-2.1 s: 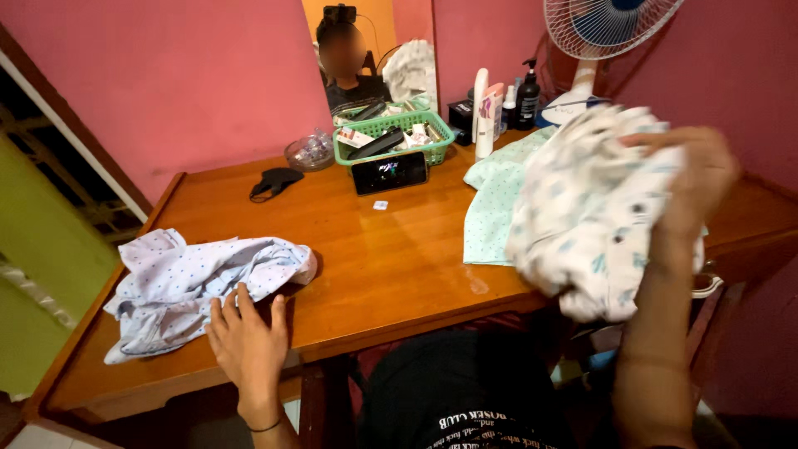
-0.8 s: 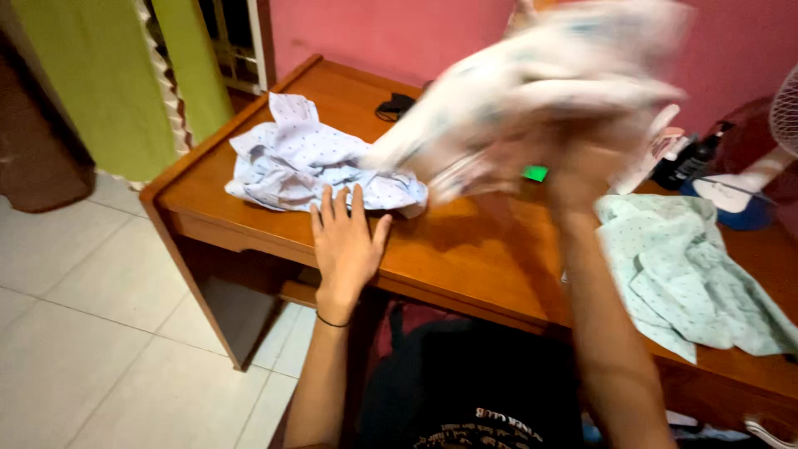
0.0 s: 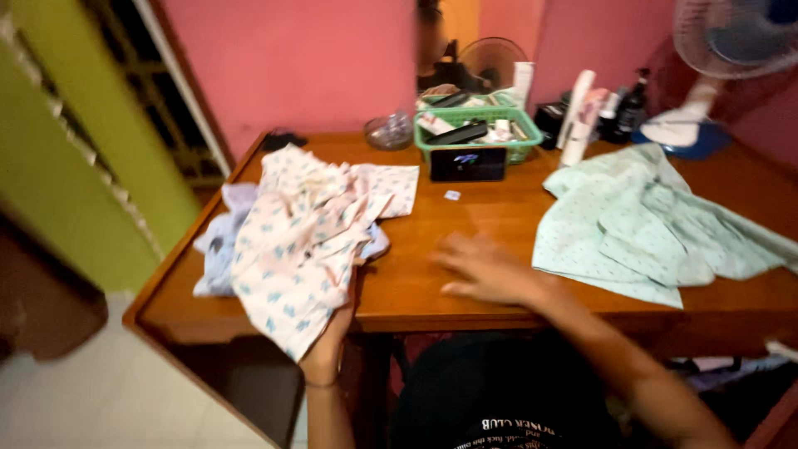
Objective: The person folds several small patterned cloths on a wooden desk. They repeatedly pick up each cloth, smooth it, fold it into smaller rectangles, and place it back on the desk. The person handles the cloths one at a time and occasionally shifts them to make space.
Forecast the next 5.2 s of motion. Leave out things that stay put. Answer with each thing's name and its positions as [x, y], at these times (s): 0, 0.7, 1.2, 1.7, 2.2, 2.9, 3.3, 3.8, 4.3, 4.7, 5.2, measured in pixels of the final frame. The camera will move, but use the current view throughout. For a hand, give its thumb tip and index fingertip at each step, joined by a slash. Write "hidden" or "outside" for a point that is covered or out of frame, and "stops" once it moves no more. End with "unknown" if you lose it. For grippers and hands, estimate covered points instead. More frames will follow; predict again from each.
mint green dotted cloth: [642, 227] outside outside [645, 238] [476, 269] [128, 210] [239, 213] [357, 172] [660, 223] [672, 230] outside
left hand: [348, 293]/[334, 265] [513, 334]/[502, 287] [526, 287]/[513, 261] [528, 298]/[496, 227] [499, 295]/[475, 247] [320, 231]/[243, 225] [295, 246]/[257, 214] [333, 220]/[285, 199] [525, 271]/[534, 229] [514, 280]/[511, 227] [482, 262]/[472, 233]
right hand: [451, 292]/[437, 259] [646, 274]/[680, 244] [643, 265]/[717, 224] [589, 268]/[598, 237] [510, 286]/[507, 268] [556, 258]/[556, 237] [557, 257]/[558, 234] [556, 252]/[562, 228] [560, 278]/[562, 203] [551, 280]/[556, 234] [702, 223]/[760, 202]

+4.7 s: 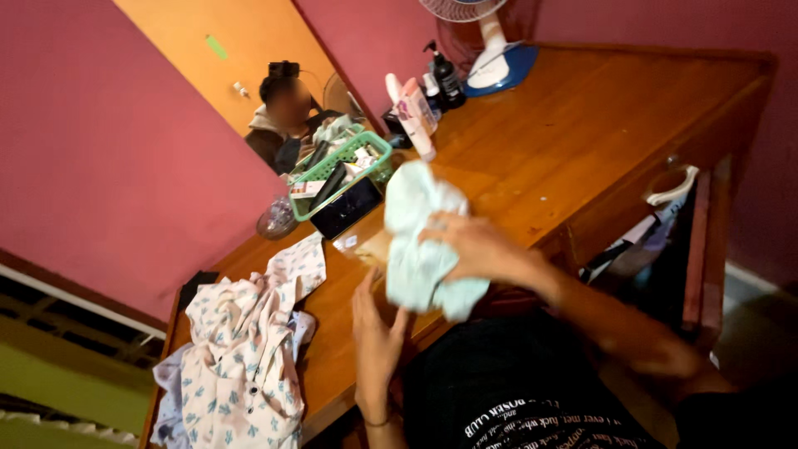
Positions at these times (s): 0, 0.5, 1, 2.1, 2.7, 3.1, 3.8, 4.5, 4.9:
white cactus-print cloth: [249, 349] [249, 349] [249, 349] [172, 382] [449, 232] [415, 271] [501, 142] [505, 118] [513, 118]
mint green dotted cloth: [426, 243] [573, 109] [520, 145] [495, 179] stops
pale lavender dotted cloth: [171, 397] [171, 397] [171, 397] [171, 397] [171, 397] [171, 397] [171, 397] [226, 398] [227, 389]
left hand: [407, 309]/[375, 270] [379, 308]/[356, 289] [254, 364]/[210, 369] [134, 386]/[125, 371] [425, 260]/[428, 246] [418, 274]/[416, 259] [402, 299]/[388, 282] [275, 364]/[209, 370] [263, 373]/[237, 375]
right hand: [446, 281]/[425, 242] [536, 152]/[560, 112] [499, 191]/[511, 147] [435, 276]/[423, 242] [452, 282]/[443, 220] [437, 276]/[417, 225] [491, 178]/[487, 136] [485, 146]/[506, 106] [519, 173]/[533, 125]

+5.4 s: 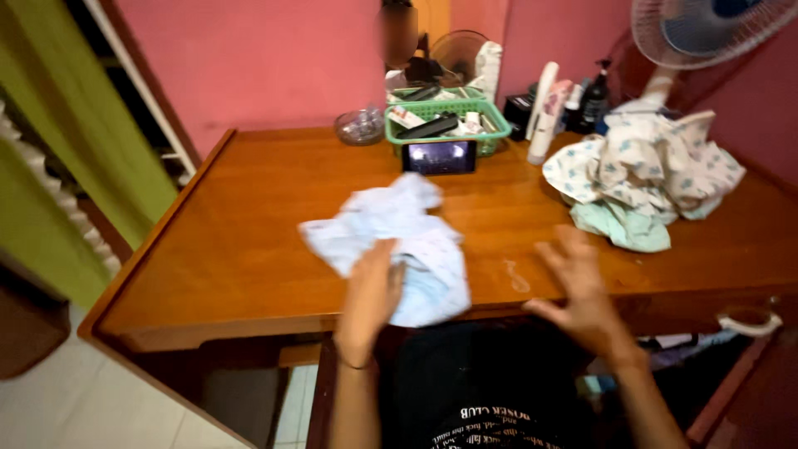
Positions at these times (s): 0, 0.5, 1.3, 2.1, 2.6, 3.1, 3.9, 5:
white cactus-print cloth: [642, 168] [642, 168] [642, 168] [642, 168] [642, 168] [642, 168] [642, 168] [300, 125]
pale lavender dotted cloth: [397, 247] [540, 265] [659, 131] [464, 229] [396, 249] [300, 243] [231, 284] [231, 284]
left hand: [403, 261]/[394, 237] [513, 282]/[518, 248] [450, 262]/[437, 240] [403, 283]/[369, 257] [424, 284]/[399, 247] [263, 254]/[263, 235] [373, 247]/[364, 230] [385, 255]/[382, 251]
right hand: [530, 303]/[546, 244] [533, 275]/[540, 250] [619, 204]/[642, 159] [419, 264]/[417, 241] [434, 291]/[411, 245] [522, 277]/[516, 246] [627, 129]/[708, 79] [341, 218]/[327, 192]

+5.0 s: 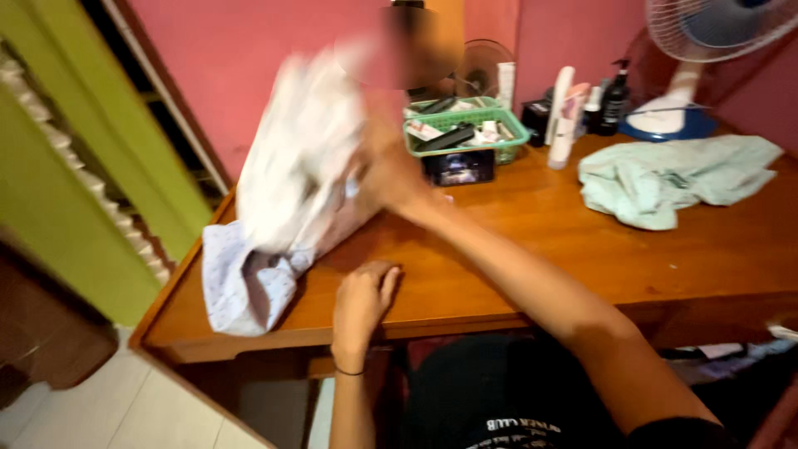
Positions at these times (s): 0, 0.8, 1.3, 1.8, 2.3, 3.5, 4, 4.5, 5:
white cactus-print cloth: [309, 150] [349, 213] stops
mint green dotted cloth: [667, 177] [686, 178] [695, 198] [600, 275] [567, 277] [292, 221] [298, 214] [453, 228] [526, 254]
left hand: [395, 270]/[393, 266] [396, 271]/[392, 265] [395, 269]/[390, 265] [491, 300]/[461, 229] [498, 324]/[467, 222] [319, 245]/[272, 212] [288, 240]/[256, 221] [422, 253]/[396, 226] [475, 273]/[460, 228]
right hand: [354, 235]/[341, 210] [592, 175]/[602, 146] [592, 206]/[629, 194] [492, 264]/[488, 250] [545, 288]/[547, 249] [519, 267]/[518, 240] [520, 265]/[521, 241] [521, 275]/[536, 207] [545, 267]/[543, 242]

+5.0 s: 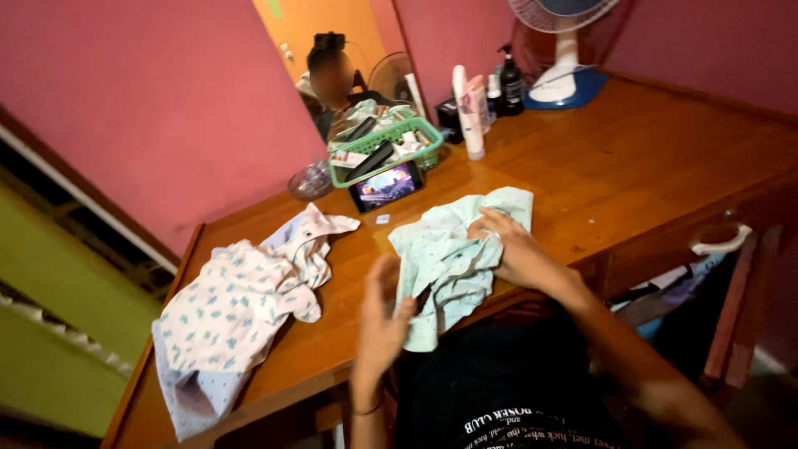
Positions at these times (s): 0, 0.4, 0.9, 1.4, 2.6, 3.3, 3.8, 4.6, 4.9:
white cactus-print cloth: [243, 297] [243, 297] [250, 298] [262, 293] [488, 336] [572, 155] [550, 171] stops
mint green dotted cloth: [455, 259] [566, 182] [691, 155] stops
pale lavender dotted cloth: [199, 397] [199, 397] [199, 397] [199, 397] [199, 397] [199, 397] [217, 329] [277, 313] [373, 283]
left hand: [411, 294]/[387, 255] [329, 307]/[288, 287] [298, 316]/[299, 302] [291, 326]/[283, 313] [435, 296]/[440, 285] [349, 295]/[336, 286] [251, 345]/[188, 346] [325, 327]/[297, 341] [409, 326]/[387, 322]
right hand: [484, 262]/[473, 240] [586, 199]/[589, 164] [540, 215]/[549, 173] [474, 278]/[463, 229] [456, 307]/[432, 278] [590, 150]/[612, 108] [576, 207]/[566, 168] [460, 295]/[441, 237] [473, 314]/[438, 239]

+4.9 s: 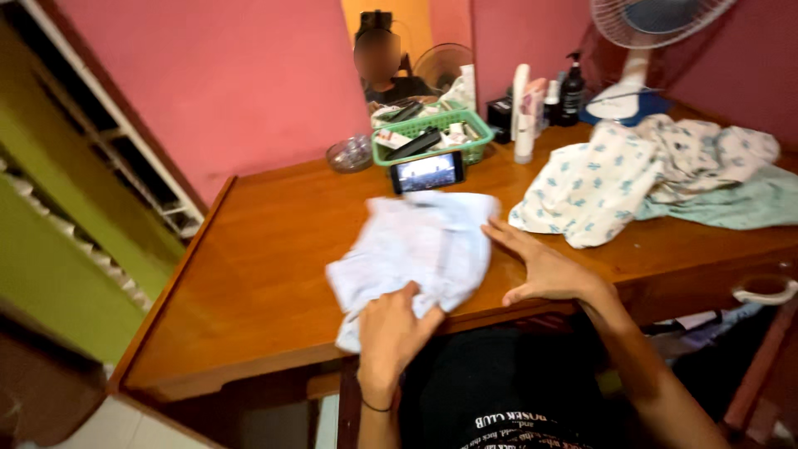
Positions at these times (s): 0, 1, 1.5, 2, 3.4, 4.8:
white cactus-print cloth: [623, 175] [623, 175] [623, 175] [623, 175] [623, 175] [664, 145]
pale lavender dotted cloth: [414, 256] [603, 176] [620, 173] [485, 235] [255, 259] [282, 258]
left hand: [442, 304]/[418, 297] [439, 269]/[424, 247] [442, 269]/[416, 234] [469, 290]/[444, 239] [248, 284]/[221, 276] [451, 262]/[440, 241]
right hand: [504, 307]/[484, 227] [643, 215]/[636, 191] [645, 197]/[655, 182] [505, 278]/[483, 240] [612, 217]/[625, 190] [645, 154]/[652, 138]

